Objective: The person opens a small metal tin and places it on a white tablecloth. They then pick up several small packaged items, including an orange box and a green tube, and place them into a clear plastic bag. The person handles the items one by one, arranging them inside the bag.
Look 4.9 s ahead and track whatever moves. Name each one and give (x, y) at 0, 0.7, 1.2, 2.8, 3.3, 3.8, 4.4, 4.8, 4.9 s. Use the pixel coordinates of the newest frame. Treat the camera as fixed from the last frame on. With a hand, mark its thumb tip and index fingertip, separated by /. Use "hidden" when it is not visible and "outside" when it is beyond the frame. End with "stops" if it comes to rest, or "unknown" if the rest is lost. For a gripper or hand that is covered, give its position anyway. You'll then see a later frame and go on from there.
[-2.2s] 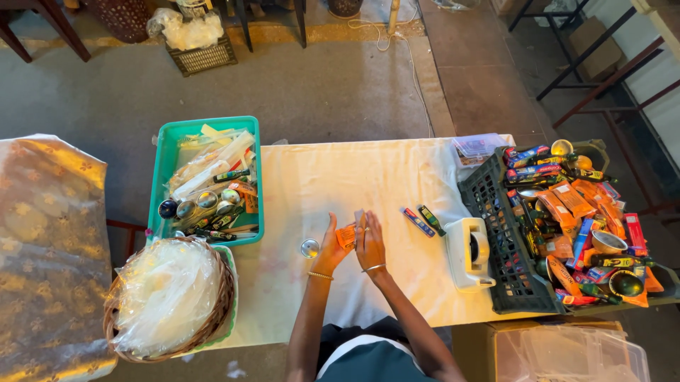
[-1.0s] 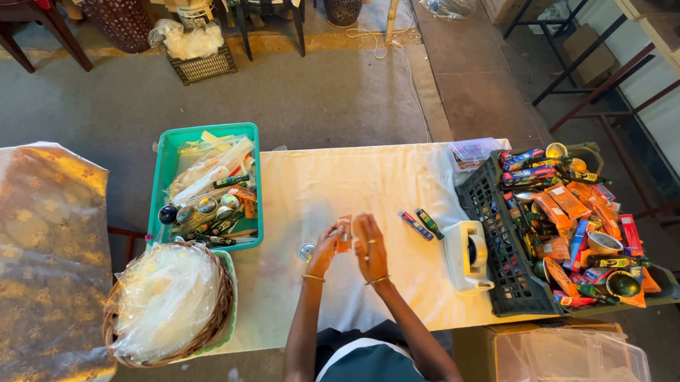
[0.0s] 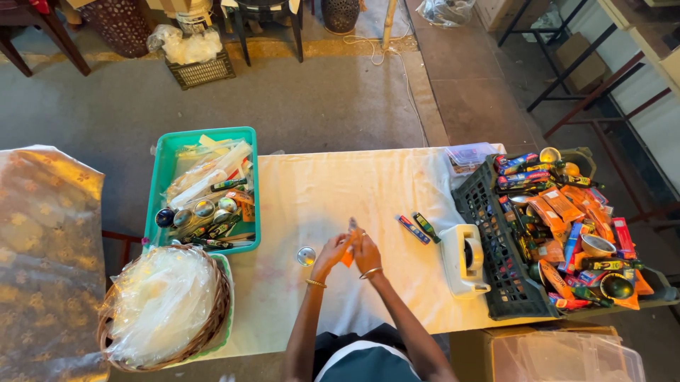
small orange packet: (347, 255) (343, 249) (340, 245) (292, 242) stops
slim red and blue box: (412, 229) (412, 229) (412, 229) hidden hidden hidden (357, 250) (354, 245) (355, 245)
small brownish wiping pad: (354, 228) (336, 244) (349, 227) (384, 237) (371, 245) (370, 248) hidden hidden hidden
left hand: (352, 235)/(353, 236) (329, 227)/(331, 221) (335, 222)/(352, 233) (423, 294)/(450, 265) unknown
right hand: (354, 237)/(356, 224) (335, 252)/(340, 237) (349, 237)/(354, 228) (390, 244)/(397, 229) (370, 250)/(382, 244) (368, 254)/(379, 245) (360, 225)/(350, 236) (358, 231)/(349, 244) (363, 226)/(355, 244)

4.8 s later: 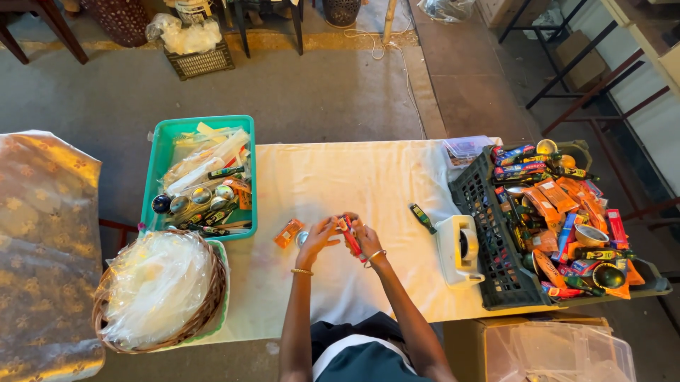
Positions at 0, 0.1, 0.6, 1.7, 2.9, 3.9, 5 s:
slim red and blue box: (351, 238) (352, 237) (356, 241) (345, 235) (341, 229) (341, 224) (341, 200)
left hand: (337, 223)/(340, 216) (343, 228)/(344, 220) (342, 228)/(344, 221) (341, 222)/(337, 220) (335, 216)/(331, 210) (329, 210)/(330, 214) (343, 213)/(350, 213)
right hand: (355, 223)/(346, 236) (360, 219)/(352, 236) (360, 228)/(354, 230) (337, 238)/(349, 223) (337, 239)/(345, 236) (340, 233)/(356, 215) (351, 225)/(359, 220)

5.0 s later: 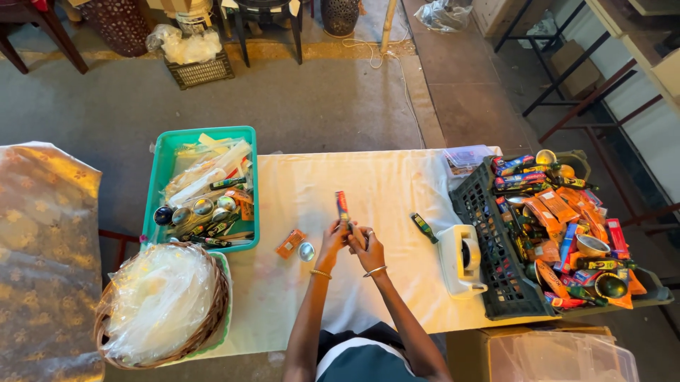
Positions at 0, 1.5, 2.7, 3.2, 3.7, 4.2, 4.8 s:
slim red and blue box: (342, 208) (334, 243) (339, 237) (353, 239) (347, 249) (361, 249) (365, 244)
small brownish wiping pad: (359, 237) (346, 249) (354, 244) (374, 243) (364, 251) (371, 240) (392, 238)
left hand: (344, 221)/(351, 221) (327, 225)/(326, 226) (335, 222)/(341, 228) (346, 228)/(353, 234) (347, 233)/(342, 245) (351, 238)/(351, 234) (357, 255)/(361, 241)
right hand: (352, 233)/(360, 228) (338, 259)/(350, 252) (340, 256)/(355, 240) (363, 238)/(370, 229) (359, 244)/(363, 241) (376, 233)/(365, 249) (389, 229)/(377, 230)

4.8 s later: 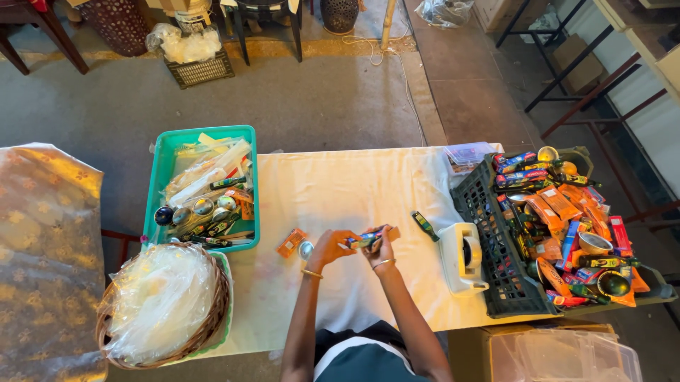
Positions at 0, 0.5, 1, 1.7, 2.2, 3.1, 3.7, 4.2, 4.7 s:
slim red and blue box: (363, 241) (365, 240) (366, 243) (348, 234) (343, 231) (335, 226) (348, 247) (338, 254) (301, 241)
small brownish wiping pad: (390, 235) (397, 235) (395, 231) (355, 246) (353, 250) (367, 230) (359, 250) (374, 257) (417, 225)
left hand: (356, 252)/(359, 238) (356, 249)/(356, 243) (354, 242)/(353, 256) (345, 240)/(347, 227) (352, 233)/(349, 229) (334, 224)/(343, 223) (347, 249)/(345, 253) (331, 252)/(336, 248) (304, 250)/(297, 238)
right hand: (387, 226)/(375, 227) (390, 228)/(378, 229) (388, 226)/(377, 229) (343, 255)/(355, 237) (342, 252)/(355, 241) (366, 236)/(373, 229) (358, 242)/(356, 241) (379, 247)/(375, 262) (424, 223)/(429, 218)

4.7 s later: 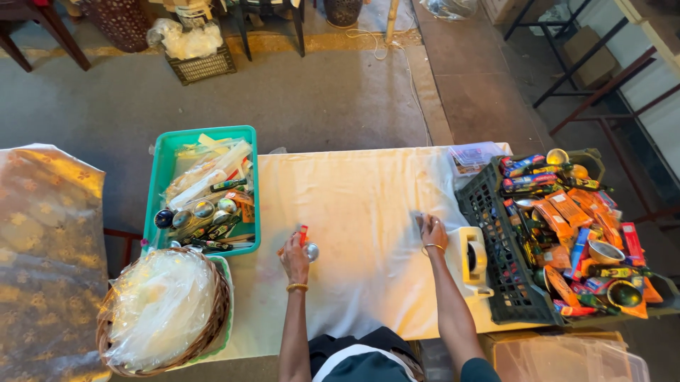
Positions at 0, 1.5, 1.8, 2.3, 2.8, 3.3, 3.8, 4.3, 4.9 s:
dark green bottle-shaped tube: (423, 222) hidden hidden hidden hidden (357, 223) (347, 233) (360, 244) (339, 248)
small brownish wiping pad: (420, 221) (360, 244) (360, 241) (369, 242) (382, 219) (371, 213) (350, 229) (365, 255) (344, 228)
right hand: (427, 219)/(432, 214) (365, 253)/(361, 236) (365, 252)/(360, 236) (366, 256)/(367, 237) (368, 222)/(372, 220) (369, 207)/(370, 207) (350, 229)/(346, 222) (362, 226)/(355, 242) (345, 227)/(345, 226)

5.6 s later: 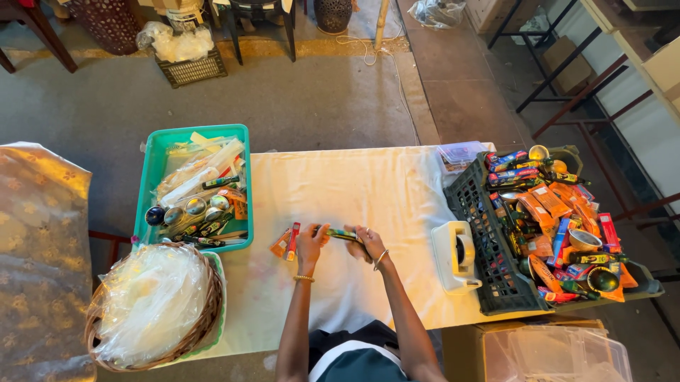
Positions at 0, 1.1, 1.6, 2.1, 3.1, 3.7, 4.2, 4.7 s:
dark green bottle-shaped tube: (339, 233) (337, 210) (330, 219) (335, 225) (347, 238) stops
small brownish wiping pad: (360, 249) (349, 232) (345, 231) (350, 233) (358, 238) (356, 240) (356, 241) (353, 252)
left hand: (331, 224)/(329, 226) (332, 217)/(327, 211) (327, 221)/(337, 221) (339, 222)/(340, 243) (347, 231)/(344, 234) (343, 233)/(342, 230) (343, 233)/(341, 232) (346, 236)/(345, 228)
right hand: (356, 226)/(349, 236) (353, 216)/(349, 213) (342, 237)/(342, 223) (343, 234)/(341, 220) (358, 226)/(360, 240) (352, 232)/(354, 240) (354, 229)/(357, 241) (356, 228)/(358, 239)

